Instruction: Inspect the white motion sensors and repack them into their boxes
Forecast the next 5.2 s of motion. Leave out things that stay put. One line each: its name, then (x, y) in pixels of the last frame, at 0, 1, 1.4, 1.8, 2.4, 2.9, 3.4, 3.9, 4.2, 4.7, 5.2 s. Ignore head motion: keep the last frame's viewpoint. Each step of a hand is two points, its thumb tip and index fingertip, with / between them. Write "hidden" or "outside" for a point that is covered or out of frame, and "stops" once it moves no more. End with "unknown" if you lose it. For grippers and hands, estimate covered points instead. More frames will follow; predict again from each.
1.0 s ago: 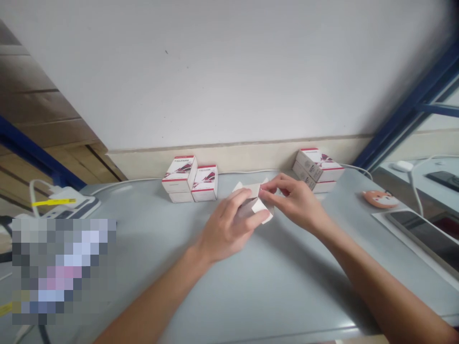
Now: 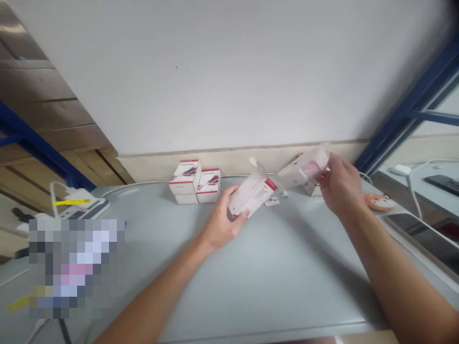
white and red cardboard box: (251, 195) (251, 184) stops
white motion sensor: (301, 170) (280, 185) (257, 199) (261, 202) (267, 213) (251, 213) (243, 206) (241, 206) (247, 211) (251, 213) (257, 226)
clear plastic bag: (305, 167) (282, 183) (260, 195) (264, 195) (284, 183) (279, 187) (274, 193) (276, 190) (291, 200) stops
left hand: (247, 210)/(239, 188) (245, 205)/(248, 197) (253, 203)/(249, 196) (252, 202)/(258, 198) (266, 225)/(264, 209) (243, 211)/(253, 201) (233, 203)/(245, 196) (231, 203)/(246, 193) (238, 207)/(251, 194) (243, 206)/(258, 200) (250, 212)/(269, 226)
right hand: (320, 155)/(315, 160) (296, 170)/(297, 177) (275, 177)/(273, 178) (277, 177)/(278, 182) (300, 162)/(300, 165) (290, 175)/(291, 170) (282, 183)/(280, 176) (285, 179)/(277, 180) (264, 188)/(258, 198) (269, 180)/(263, 192) (334, 145)/(328, 158)

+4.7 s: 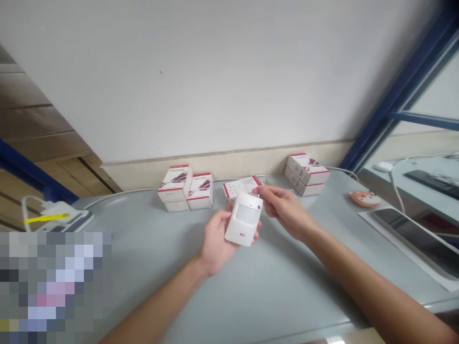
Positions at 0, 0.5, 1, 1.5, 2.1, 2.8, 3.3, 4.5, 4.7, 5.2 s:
white motion sensor: (244, 219) (250, 232) (249, 237) (250, 235) (250, 236) (251, 235) (249, 234) (236, 221) (239, 221) (241, 218)
clear plastic bag: (284, 206) (284, 206) (284, 206) (284, 206) (284, 206) (284, 206) (284, 206) (284, 206) (284, 206) (277, 200)
left hand: (235, 212)/(251, 205) (242, 218)/(262, 231) (242, 221)/(259, 234) (242, 224)/(259, 230) (242, 224)/(259, 230) (245, 221)/(263, 233) (246, 217)/(264, 235) (227, 207)/(245, 211) (231, 207)/(248, 212) (235, 208)/(247, 212)
right hand: (260, 185)/(255, 196) (321, 148)/(316, 161) (337, 148)/(334, 160) (323, 156)/(325, 157) (323, 155)/(325, 163) (318, 163)/(323, 155) (317, 161)/(321, 155) (256, 208)/(245, 197) (263, 205)/(249, 195) (280, 207)/(274, 194)

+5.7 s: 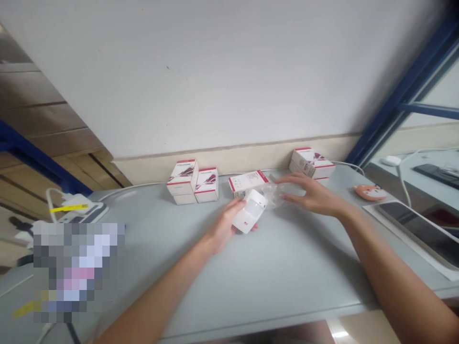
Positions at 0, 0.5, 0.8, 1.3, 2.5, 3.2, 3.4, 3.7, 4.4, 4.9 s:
white motion sensor: (250, 211) (252, 214) (251, 214) (247, 204) (251, 194) (251, 195) (249, 196) (250, 199) (245, 201) (237, 196)
clear plastic bag: (278, 191) (276, 192) (270, 195) (257, 184) (252, 189) (255, 193) (252, 193) (250, 198) (242, 199) (236, 197)
left hand: (247, 200)/(252, 202) (251, 203)/(253, 204) (248, 201)/(254, 200) (243, 196)/(242, 190) (249, 207)/(249, 193) (251, 214)/(250, 197) (250, 219)/(251, 196) (252, 211)/(251, 196) (249, 201)/(244, 194) (234, 190)/(236, 187)
right hand: (282, 197)/(276, 184) (283, 193)/(277, 180) (279, 198)/(271, 185) (280, 178)/(282, 179) (261, 205)/(261, 206) (260, 207)/(264, 210) (260, 210)/(264, 213) (256, 218)/(257, 209) (252, 221)/(248, 209) (254, 205)/(253, 209)

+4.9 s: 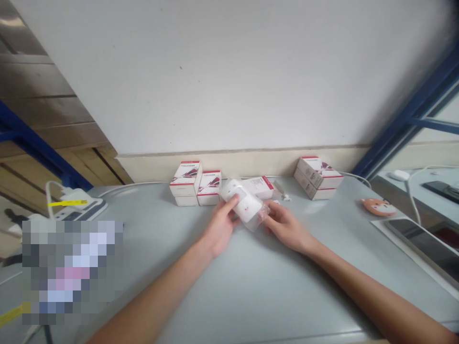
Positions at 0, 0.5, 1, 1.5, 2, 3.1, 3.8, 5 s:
white motion sensor: (242, 201) (241, 199) (245, 200) (248, 198) (250, 205) (248, 204) (243, 228) (296, 177)
clear plastic bag: (245, 204) (244, 199) (248, 200) (251, 198) (253, 205) (250, 204) (243, 224) (298, 175)
left hand: (239, 194)/(240, 192) (238, 193)/(236, 187) (246, 201)/(233, 183) (251, 209)/(235, 183) (250, 204)/(239, 204) (232, 194)/(240, 208) (242, 202)/(244, 225) (288, 208)/(284, 207)
right hand: (259, 211)/(257, 216) (277, 197)/(262, 193) (267, 201)/(270, 206) (272, 203)/(269, 200) (271, 202)/(277, 207) (274, 204)/(275, 209) (247, 252)/(231, 229) (284, 186)/(295, 171)

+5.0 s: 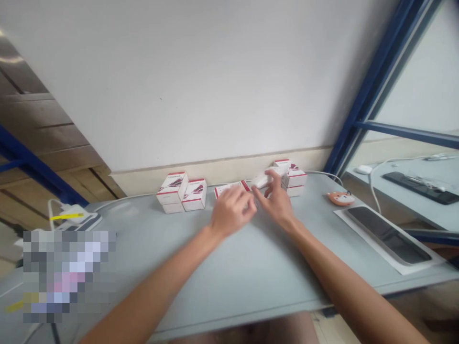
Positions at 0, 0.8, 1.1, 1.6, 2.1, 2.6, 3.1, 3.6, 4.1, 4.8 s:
white and red cardboard box: (228, 190) (221, 209) (212, 212) (209, 211) (210, 209) (207, 209) (207, 206) (208, 210) (211, 211) (211, 215)
white motion sensor: (264, 180) (243, 196) (224, 189) (217, 187) (216, 188) (215, 192) (216, 199) (217, 205) hidden hidden
clear plastic bag: (265, 178) (244, 192) (224, 185) (217, 182) (216, 183) (216, 188) (217, 196) (217, 203) hidden hidden
left hand: (255, 206)/(255, 206) (230, 222)/(229, 195) (218, 217)/(214, 193) (214, 214)/(208, 193) (216, 213)/(207, 193) (216, 211)/(206, 192) (218, 214)/(203, 188) (225, 218)/(207, 188) (228, 223)/(212, 203) (229, 222)/(205, 200)
right hand: (254, 188)/(265, 174) (238, 210)/(236, 193) (232, 206)/(216, 189) (236, 203)/(209, 187) (225, 201)/(215, 188) (227, 200)/(220, 183) (223, 208)/(213, 208) (226, 201)/(227, 183) (221, 207)/(217, 194) (221, 206)/(213, 198)

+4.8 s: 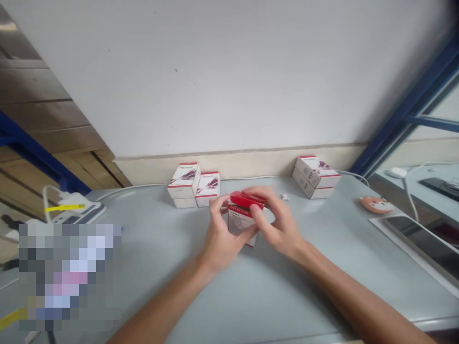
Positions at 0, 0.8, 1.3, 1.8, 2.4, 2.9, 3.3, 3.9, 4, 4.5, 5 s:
white and red cardboard box: (243, 219) (246, 218) (243, 214) (257, 221) (248, 227) (247, 227) (248, 226) (254, 226) stops
white mounting bracket: hidden hidden hidden hidden (268, 203) (241, 214) (243, 212) (252, 213) stops
small white ball-joint piece: (285, 197) (285, 197) (285, 197) hidden hidden hidden hidden (284, 197) (284, 195) (257, 216) hidden
left hand: (256, 225)/(229, 197) (243, 218)/(243, 200) (239, 211)/(235, 194) (258, 232)/(256, 207) (255, 231)/(235, 213) (257, 232)/(234, 218) (258, 232)/(235, 217) (256, 229)/(244, 210) (257, 228)/(245, 209) (260, 230)/(246, 207) (260, 232)/(244, 209)
right hand: (253, 208)/(244, 198) (254, 212)/(246, 215) (245, 216)/(247, 196) (273, 178)/(269, 184) (264, 205)/(263, 199) (251, 208)/(245, 213) (248, 211)/(246, 223) (284, 196)/(282, 195) (285, 195)/(283, 196) (261, 208)/(267, 214) (268, 216)/(267, 214)

